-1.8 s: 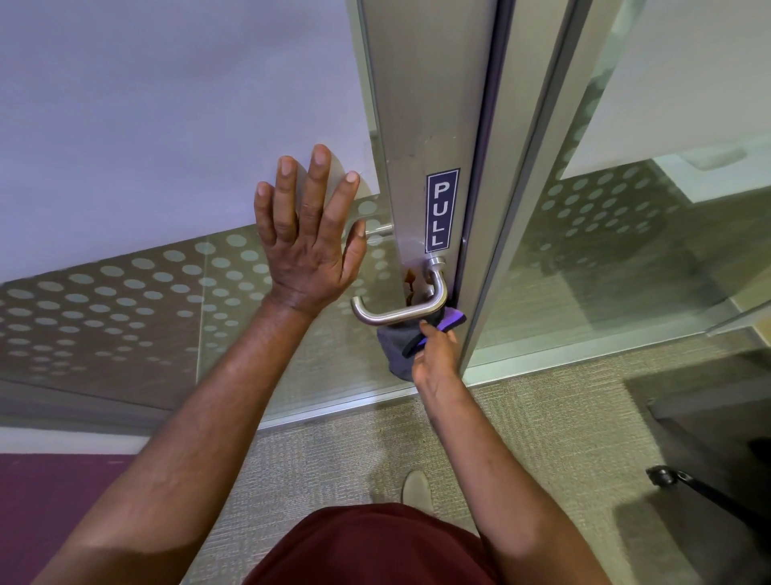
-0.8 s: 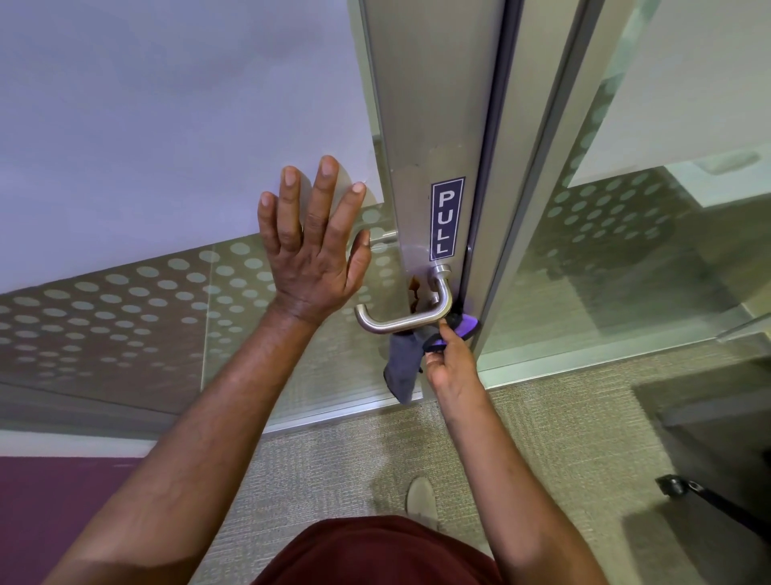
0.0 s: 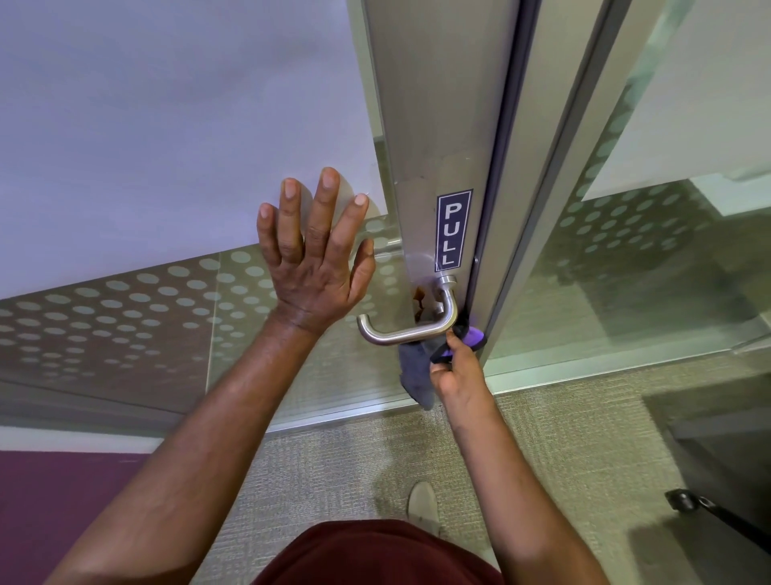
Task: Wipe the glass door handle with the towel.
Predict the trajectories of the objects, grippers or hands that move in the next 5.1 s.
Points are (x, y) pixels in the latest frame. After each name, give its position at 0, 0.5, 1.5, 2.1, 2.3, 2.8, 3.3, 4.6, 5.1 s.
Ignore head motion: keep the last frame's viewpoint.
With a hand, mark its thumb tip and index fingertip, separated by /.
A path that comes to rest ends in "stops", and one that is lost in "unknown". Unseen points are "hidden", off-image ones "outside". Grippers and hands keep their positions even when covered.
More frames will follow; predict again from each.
gray and purple towel: (428, 358) (434, 359) (460, 318) (443, 346) (443, 344) (439, 336) (440, 348) (392, 361) (413, 321)
right hand: (440, 336)/(442, 332) (442, 343)/(444, 338) (466, 308)/(471, 289) (451, 348)/(459, 321) (444, 348)/(448, 317) (440, 353)/(440, 316) (459, 318)/(464, 291) (402, 346)/(407, 324) (394, 341)/(402, 318)

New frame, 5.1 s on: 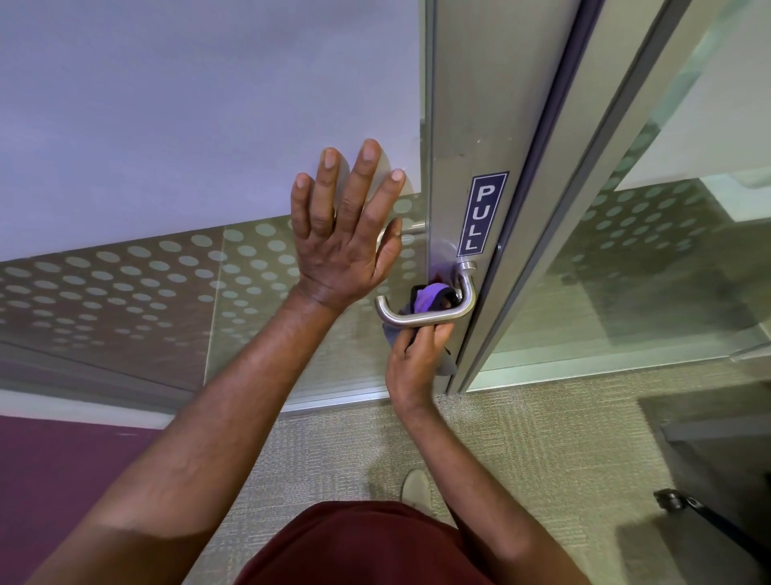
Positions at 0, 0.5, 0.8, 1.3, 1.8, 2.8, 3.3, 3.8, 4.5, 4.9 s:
gray and purple towel: (428, 306) (420, 287) (422, 290) (434, 326) (430, 291) (452, 359) (453, 290) (442, 295) (432, 296) (508, 309)
right hand: (409, 325)/(417, 303) (400, 317)/(424, 284) (416, 321)/(428, 287) (431, 368)/(425, 321) (417, 323)/(428, 283) (467, 371)/(452, 345) (477, 308)/(456, 259) (428, 288)/(420, 279) (470, 311)/(445, 262) (422, 293)/(420, 292)

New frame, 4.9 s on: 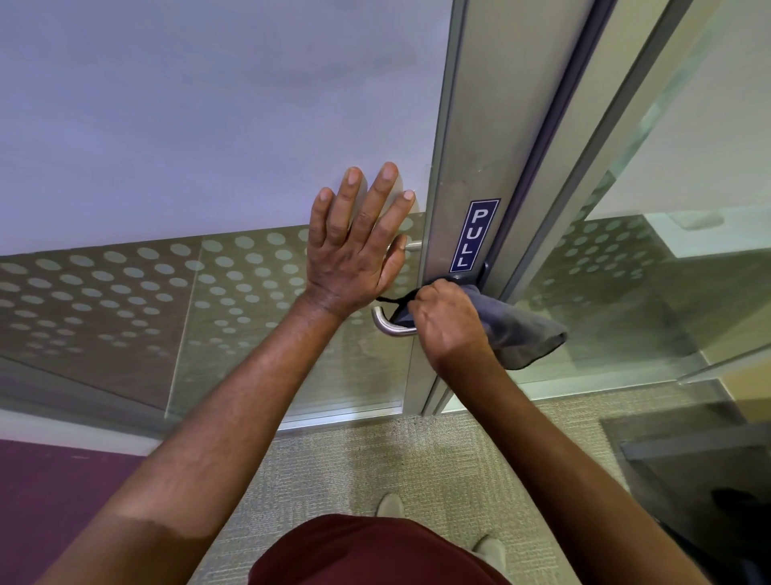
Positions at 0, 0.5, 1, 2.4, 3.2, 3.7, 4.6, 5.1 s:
gray and purple towel: (494, 321) (439, 331) (487, 267) (455, 339) (414, 325) (430, 391) (376, 364) (401, 399)
right hand: (416, 305)/(413, 305) (476, 338)/(467, 286) (485, 311)/(493, 248) (445, 363)/(447, 328) (422, 365)/(409, 330) (444, 380)/(438, 354) (386, 371)/(397, 356) (414, 413)/(399, 398)

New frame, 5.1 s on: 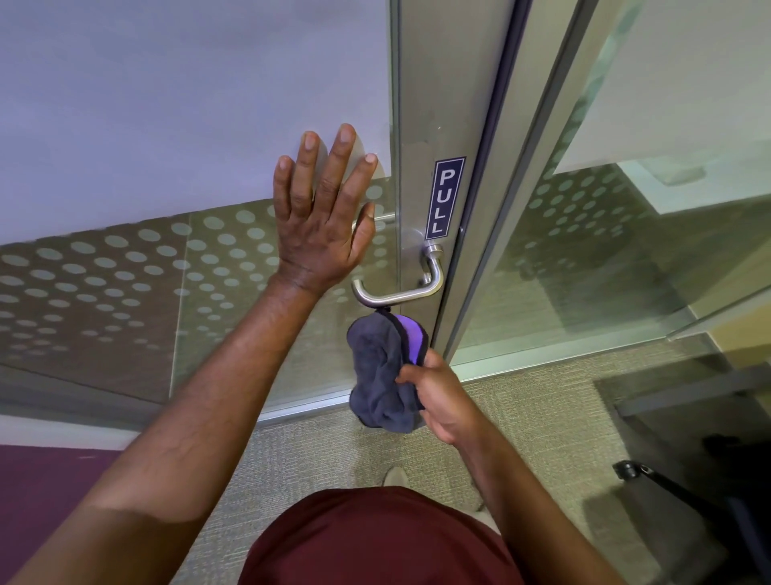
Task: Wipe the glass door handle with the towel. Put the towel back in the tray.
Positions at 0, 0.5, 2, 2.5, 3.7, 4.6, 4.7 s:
gray and purple towel: (385, 368) (482, 385) (634, 402) outside outside outside outside
left hand: (357, 196)/(350, 148) (376, 207)/(372, 167) (620, 352)/(627, 340) (743, 361)/(743, 373) outside outside outside
right hand: (399, 380)/(383, 366) (498, 378)/(488, 352) (698, 395)/(675, 380) outside outside outside outside

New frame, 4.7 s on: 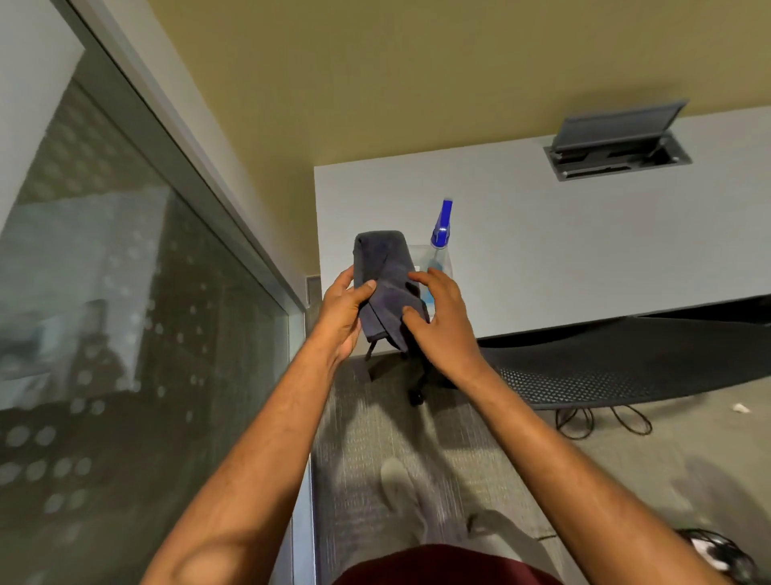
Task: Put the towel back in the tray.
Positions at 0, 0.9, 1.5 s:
gray and purple towel: (387, 286) (386, 268) (387, 279)
left hand: (374, 286)/(372, 266) (377, 284)/(373, 273) (390, 316)/(390, 303)
right hand: (406, 306)/(411, 272) (398, 310)/(399, 282) (401, 314)/(408, 290)

